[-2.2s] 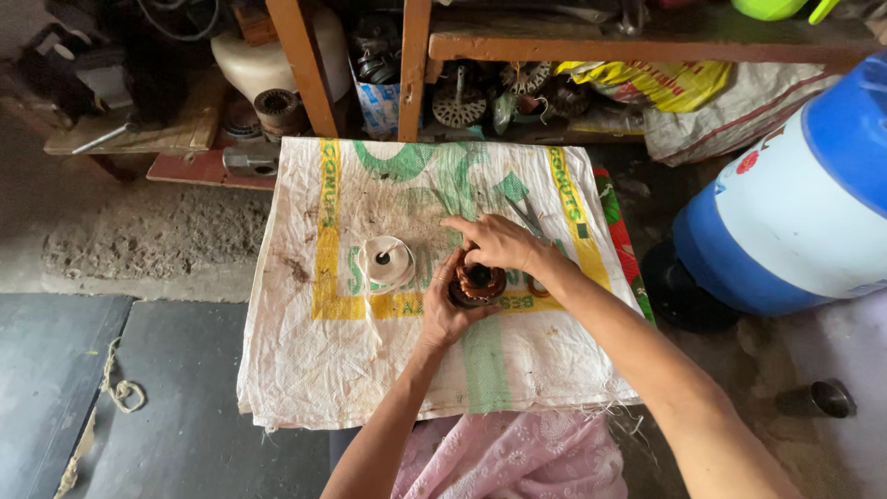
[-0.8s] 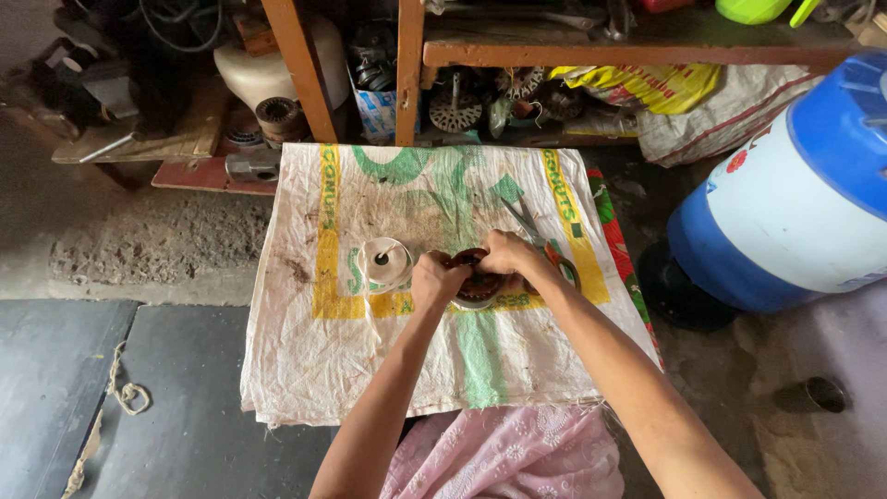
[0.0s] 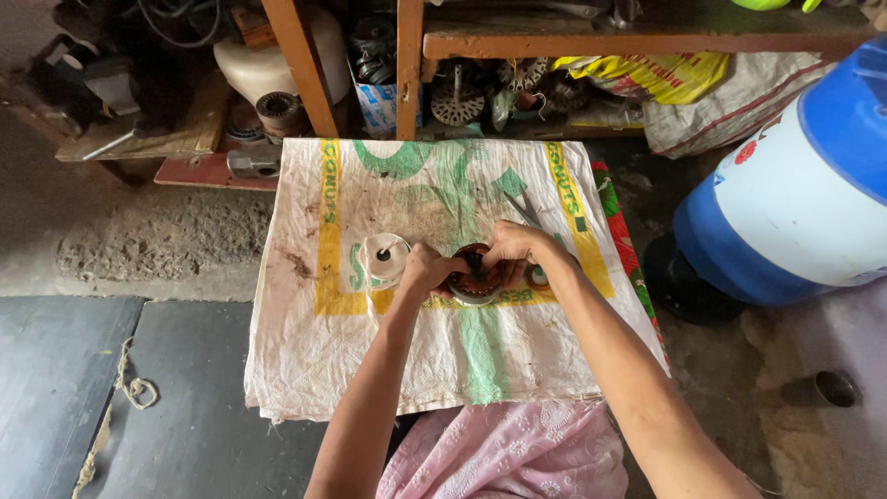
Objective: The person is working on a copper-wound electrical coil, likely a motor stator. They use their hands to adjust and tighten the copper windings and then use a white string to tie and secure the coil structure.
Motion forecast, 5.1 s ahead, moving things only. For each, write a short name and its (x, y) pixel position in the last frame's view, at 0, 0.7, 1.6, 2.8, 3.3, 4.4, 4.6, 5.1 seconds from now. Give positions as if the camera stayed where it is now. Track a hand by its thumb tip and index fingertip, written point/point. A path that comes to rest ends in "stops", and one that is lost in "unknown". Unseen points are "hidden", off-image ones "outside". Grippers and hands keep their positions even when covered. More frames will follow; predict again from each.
left hand: (465, 265)/(449, 277) (464, 267)/(451, 273) (413, 258)/(432, 245) (422, 255)/(437, 251) (426, 254)/(439, 250) stops
right hand: (485, 268)/(489, 269) (482, 267)/(489, 266) (483, 290)/(472, 266) (476, 294)/(465, 266) (473, 285)/(466, 263) (503, 265)/(505, 248) (475, 290)/(487, 281) (480, 317)/(485, 326)

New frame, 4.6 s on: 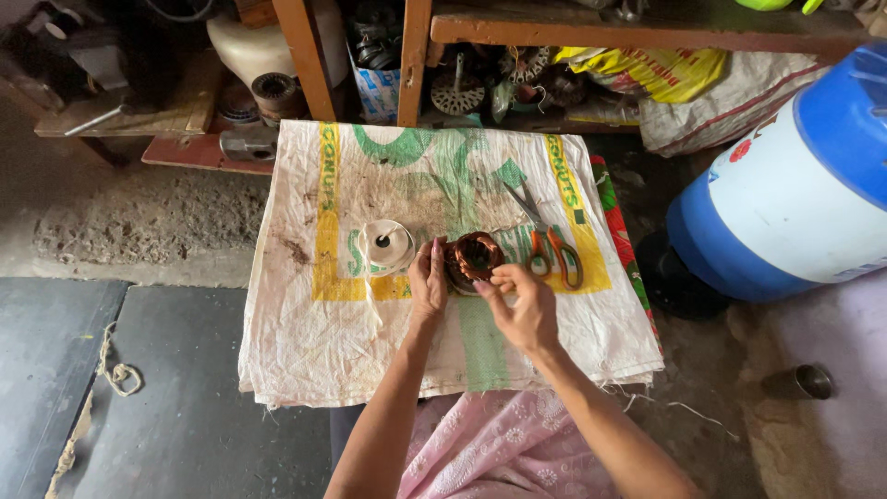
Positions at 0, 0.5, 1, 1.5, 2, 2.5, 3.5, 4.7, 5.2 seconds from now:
right hand: (484, 282)/(496, 273) (487, 309)/(491, 318) (488, 322)/(493, 330) (480, 281)/(488, 287) (495, 279)/(498, 286) (492, 274)/(499, 279) (503, 266)/(503, 276) (479, 288)/(487, 289) (482, 306)/(490, 315)

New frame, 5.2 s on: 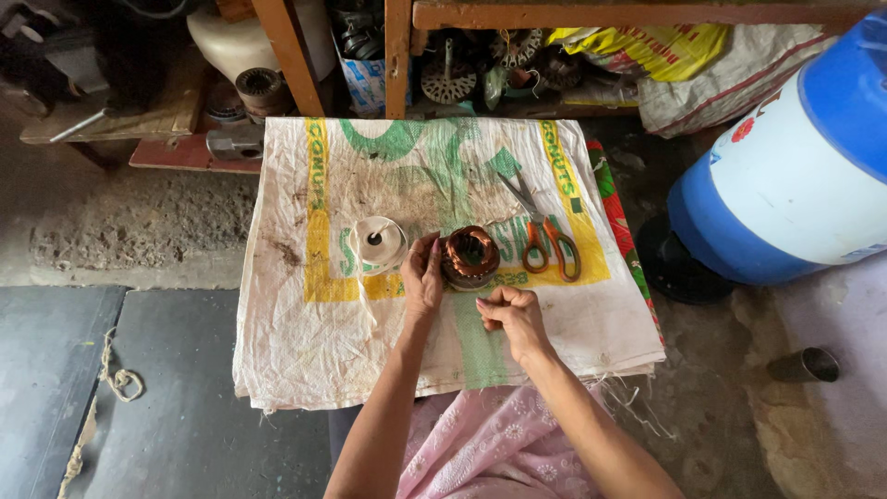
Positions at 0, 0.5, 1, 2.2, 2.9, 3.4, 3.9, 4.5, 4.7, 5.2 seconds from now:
copper-wound motor stator: (468, 258) (467, 258) (467, 258) (472, 256) (478, 247) (481, 244) (484, 240) (478, 252) stops
left hand: (436, 244)/(439, 235) (430, 249)/(436, 235) (427, 248)/(435, 234) (454, 292)/(444, 223) (473, 259)/(437, 220) (453, 240)/(431, 217) (436, 240)/(439, 224) (470, 266)/(447, 230) (470, 266)/(447, 230) (469, 262)/(454, 231)
right hand: (479, 302)/(486, 311) (489, 272)/(493, 280) (497, 269)/(494, 279) (492, 285)/(515, 245) (493, 266)/(507, 229) (484, 272)/(514, 226) (494, 264)/(513, 225) (502, 272)/(503, 231) (510, 264)/(505, 230) (496, 258)/(493, 238)

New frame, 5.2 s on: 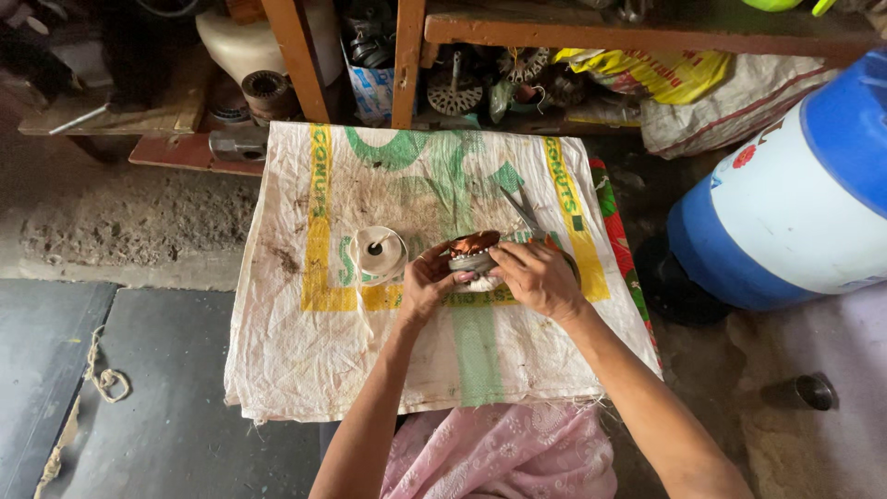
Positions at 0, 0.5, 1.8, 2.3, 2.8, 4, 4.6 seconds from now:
left hand: (467, 276)/(452, 244) (468, 277)/(457, 254) stops
right hand: (494, 273)/(492, 253) (498, 275)/(496, 248) (497, 274)/(496, 247) (495, 272)/(498, 249) (487, 281)/(505, 268) (490, 278)/(504, 263) (499, 271)/(496, 254)

